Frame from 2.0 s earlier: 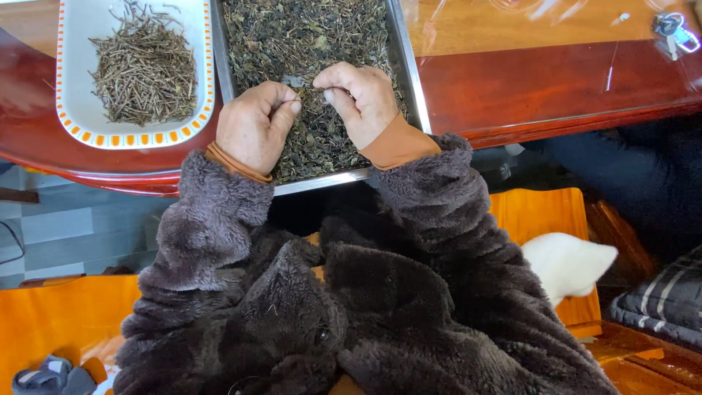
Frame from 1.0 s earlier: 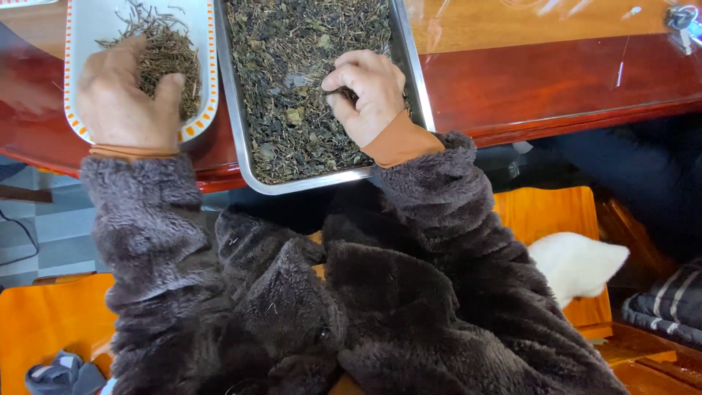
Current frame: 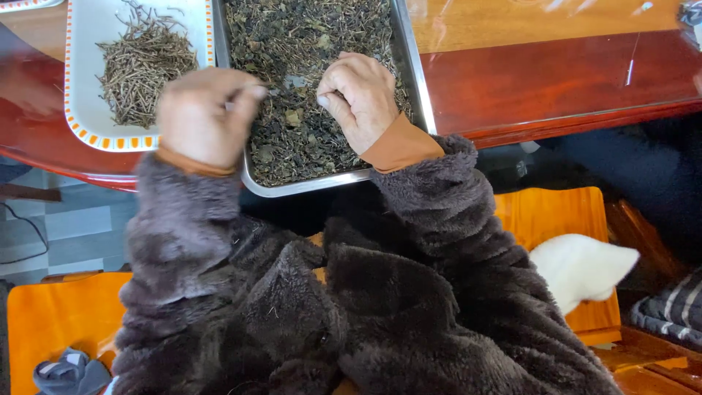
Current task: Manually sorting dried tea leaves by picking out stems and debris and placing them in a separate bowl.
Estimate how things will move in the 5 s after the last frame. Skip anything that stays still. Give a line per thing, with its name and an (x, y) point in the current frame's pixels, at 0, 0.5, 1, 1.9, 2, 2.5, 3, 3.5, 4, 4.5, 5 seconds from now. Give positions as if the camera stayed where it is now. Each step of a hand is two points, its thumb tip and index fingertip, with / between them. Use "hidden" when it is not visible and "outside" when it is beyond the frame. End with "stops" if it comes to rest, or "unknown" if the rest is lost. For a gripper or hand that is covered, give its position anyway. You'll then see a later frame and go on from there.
thin brown tea stem: hidden hidden (302, 99) (301, 100) (283, 97) hidden hidden hidden hidden hidden hidden
left hand: (262, 80)/(261, 90) (278, 94)/(260, 96) (292, 100)/(292, 97) (291, 99)/(294, 94) (278, 93)/(279, 92) (179, 68)/(166, 46) (311, 75)/(314, 73) (331, 105)/(318, 101) (318, 100)/(314, 100) (317, 109)/(317, 96) (319, 120)/(315, 97)
right hand: (323, 96)/(324, 100) (324, 96)/(327, 99) (324, 100)/(323, 98) (328, 93)/(333, 97) (332, 88)/(332, 88) (347, 74)/(341, 68) (351, 71)/(345, 66) (349, 76)/(343, 69) (316, 99)/(314, 83) (324, 93)/(322, 104) (326, 88)/(328, 96)

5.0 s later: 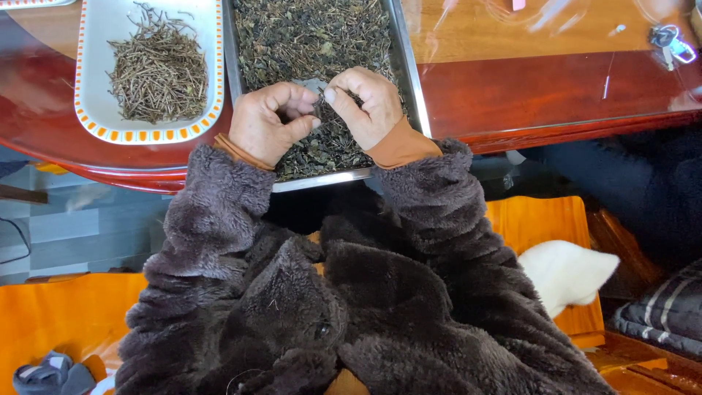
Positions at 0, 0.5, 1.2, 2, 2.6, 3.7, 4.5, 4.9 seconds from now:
thin brown tea stem: (320, 97) (320, 101) (318, 103) (282, 89) hidden hidden hidden hidden
thin brown tea stem: hidden hidden hidden hidden (322, 95) (316, 106) (307, 100) hidden
left hand: (320, 120)/(317, 99) (322, 109)/(321, 109) (319, 105)/(313, 105) (277, 89)/(280, 101) (269, 95)/(264, 82) (320, 107)/(317, 111) (302, 101)/(304, 108) (293, 106)/(296, 110)
right hand: (328, 89)/(330, 97) (321, 100)/(326, 108) (322, 100)/(323, 107) (329, 93)/(321, 99) (324, 98)/(326, 94) (333, 87)/(322, 97) (345, 88)/(335, 84) (318, 120)/(326, 112)

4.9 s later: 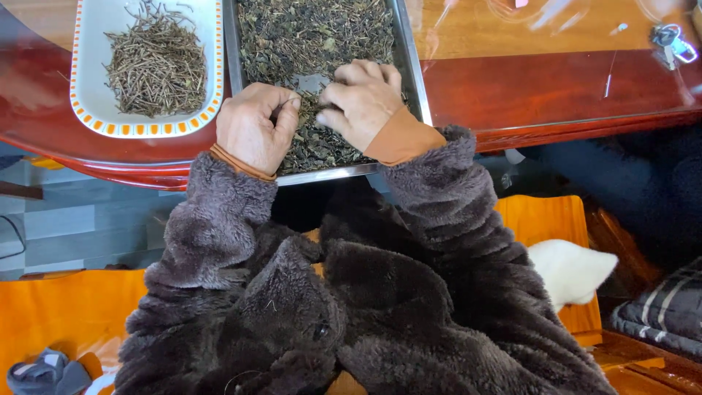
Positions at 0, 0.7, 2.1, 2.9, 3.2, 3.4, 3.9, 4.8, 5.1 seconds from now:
left hand: (293, 101)/(295, 105) (298, 106)/(300, 93) (285, 80)/(285, 89) (330, 125)/(322, 132) (315, 117)/(316, 121) (313, 112)/(310, 116) (328, 144)/(329, 129) (317, 110)/(315, 111) (320, 113)/(317, 113)
right hand: (317, 116)/(325, 108) (328, 103)/(330, 111) (341, 102)/(344, 102) (348, 102)/(348, 94) (348, 98)/(344, 96) (339, 123)/(333, 117) (341, 112)/(337, 108) (333, 104)/(328, 90) (337, 105)/(335, 107)

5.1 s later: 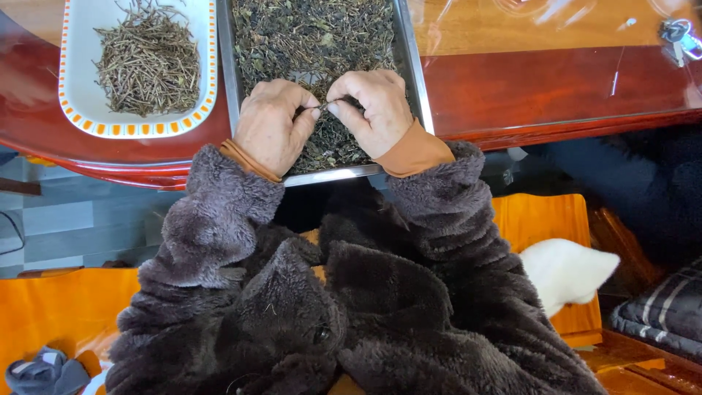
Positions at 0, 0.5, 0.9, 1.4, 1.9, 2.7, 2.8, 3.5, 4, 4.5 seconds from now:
left hand: (316, 110)/(314, 110) (317, 107)/(314, 111) (310, 105)/(313, 102) (265, 192)/(264, 194) (306, 200)/(304, 180) (318, 215)/(312, 219) (319, 223)/(311, 220) (322, 189)/(322, 193) (310, 216)/(306, 216) (310, 211)/(309, 210)

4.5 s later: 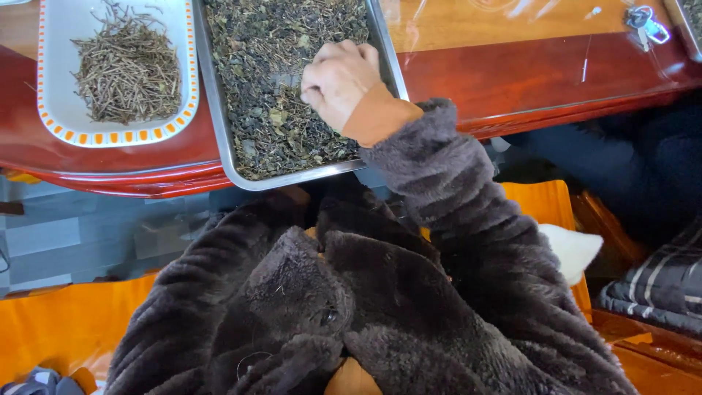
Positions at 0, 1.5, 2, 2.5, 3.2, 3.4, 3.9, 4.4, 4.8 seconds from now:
thin brown tea stem: hidden (306, 95) (291, 87) hidden hidden hidden hidden hidden hidden
left hand: (298, 212)/(297, 211) (304, 97)/(306, 87) (285, 86)/(286, 97) (129, 71)/(134, 64) (284, 100)/(275, 86) (301, 99)/(289, 95) (278, 87)/(274, 98) (145, 83)/(129, 56) (246, 89)/(240, 82)
right hand: (305, 95)/(314, 105) (304, 98)/(311, 78) (301, 89)/(299, 81) (300, 112)/(294, 106) (303, 103)/(306, 107) (294, 105)/(305, 107) (302, 104)/(305, 105) (303, 135)/(297, 128) (300, 110)/(306, 114)

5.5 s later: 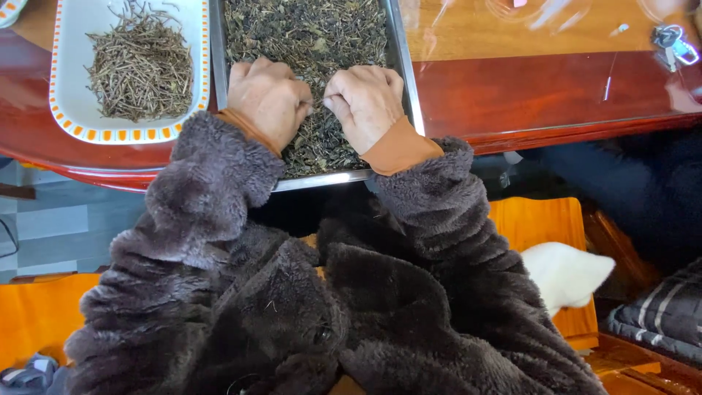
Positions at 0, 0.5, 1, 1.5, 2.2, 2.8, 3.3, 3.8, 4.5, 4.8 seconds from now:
left hand: (312, 113)/(309, 107) (293, 102)/(288, 112) (151, 81)/(146, 77) (268, 103)/(271, 100) (292, 117)/(287, 116) (160, 84)/(141, 61) (316, 108)/(306, 109) (307, 99)/(301, 104) (290, 89)/(288, 90) (293, 90)/(287, 89)
right hand: (334, 97)/(333, 106) (313, 109)/(313, 111) (301, 134)/(309, 136) (299, 109)/(297, 114) (297, 119)/(299, 122) (322, 110)/(322, 103) (339, 104)/(338, 99) (340, 101)/(338, 100) (300, 89)/(303, 89) (298, 87)/(303, 90)

